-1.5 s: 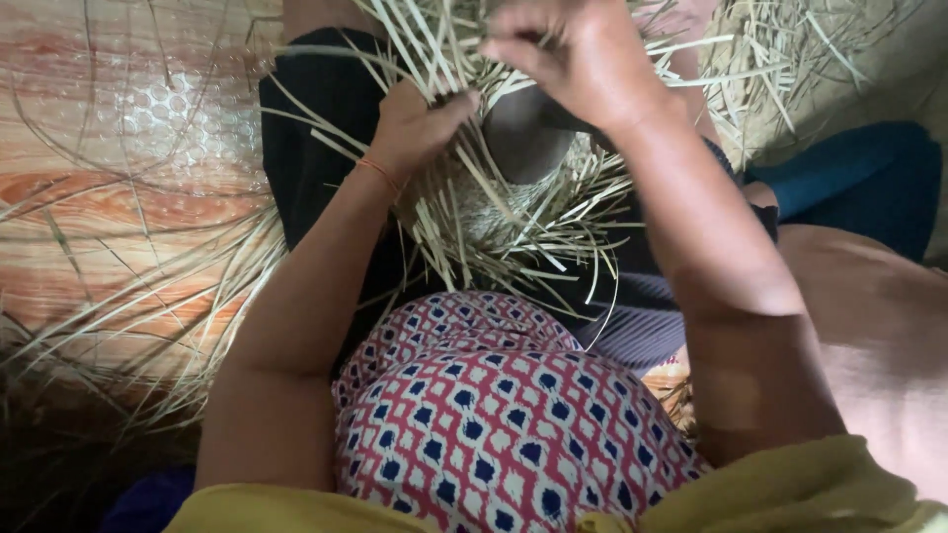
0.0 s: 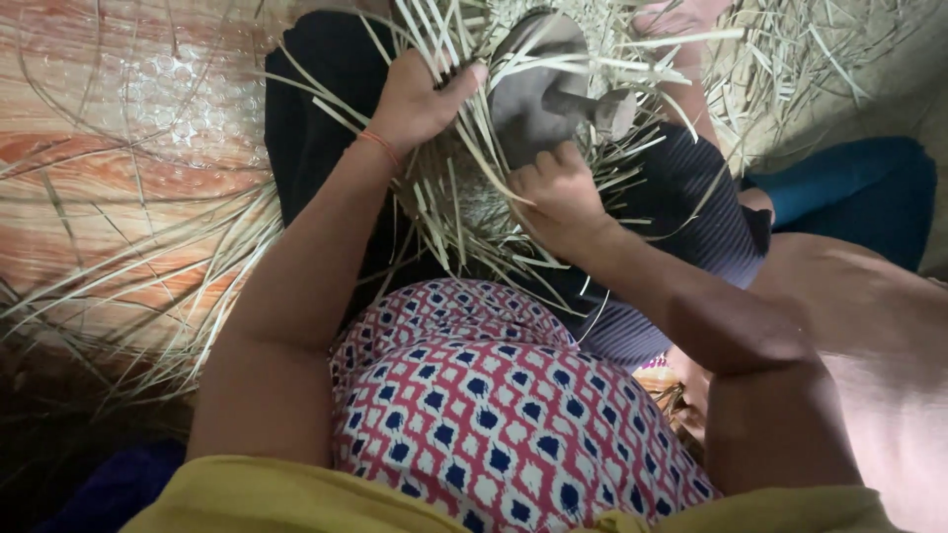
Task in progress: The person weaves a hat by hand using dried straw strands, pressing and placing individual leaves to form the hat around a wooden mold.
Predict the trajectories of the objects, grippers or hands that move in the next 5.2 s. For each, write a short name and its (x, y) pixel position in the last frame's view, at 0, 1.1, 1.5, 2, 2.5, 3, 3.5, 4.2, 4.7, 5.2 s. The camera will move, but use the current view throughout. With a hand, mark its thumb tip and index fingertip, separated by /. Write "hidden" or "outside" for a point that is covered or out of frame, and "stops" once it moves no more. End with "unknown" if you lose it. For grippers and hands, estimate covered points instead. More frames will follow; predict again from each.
partly woven straw hat: (504, 148) (509, 145) (504, 151) (508, 140) (492, 150) (519, 149) (511, 171) (542, 165) (534, 155) (512, 160)
left hand: (474, 74)/(463, 81) (468, 71)/(459, 67) (482, 70)/(455, 71) outside (390, 134)/(370, 137) (447, 137)/(427, 129) (377, 188)/(377, 188) (439, 146)/(431, 153) (435, 145)/(430, 147) (416, 157)/(415, 154)
right hand: (523, 187)/(522, 183) (697, 244)/(733, 269) (528, 109)/(519, 125) (467, 223)/(469, 216) (540, 217)/(525, 211) (749, 366)/(759, 373) (580, 315)/(575, 306) (579, 309)/(579, 301) (595, 333)/(583, 321) (548, 169)/(544, 144)

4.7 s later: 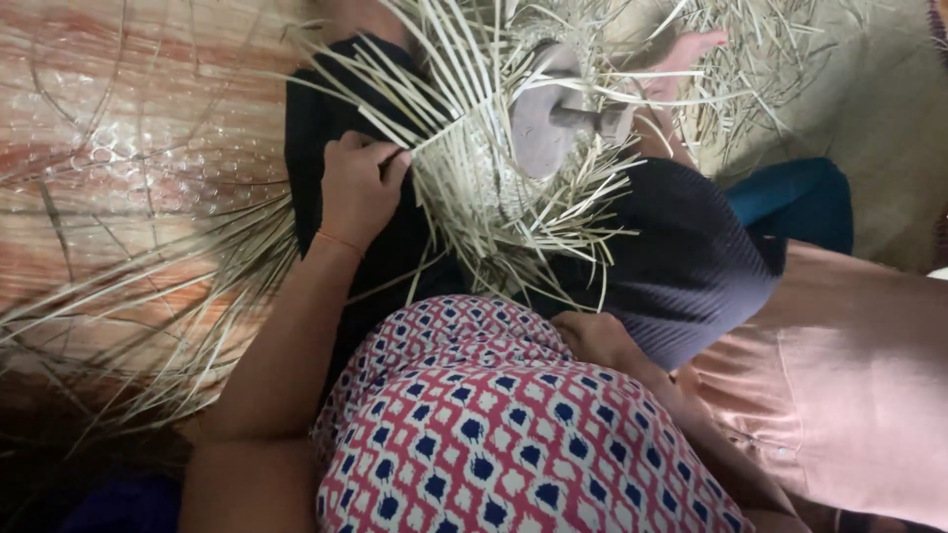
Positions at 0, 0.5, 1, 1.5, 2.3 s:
partly woven straw hat: (496, 163) (476, 168) (464, 166) (453, 179) (449, 176)
left hand: (402, 155)/(397, 157) (384, 167)/(383, 165) (383, 164)/(382, 166) (373, 177)/(375, 169) (377, 182)/(390, 164)
right hand: (564, 335)/(552, 325) (507, 166)/(501, 142) (444, 155)/(437, 124) (390, 172)/(383, 160) (382, 171)/(366, 167)

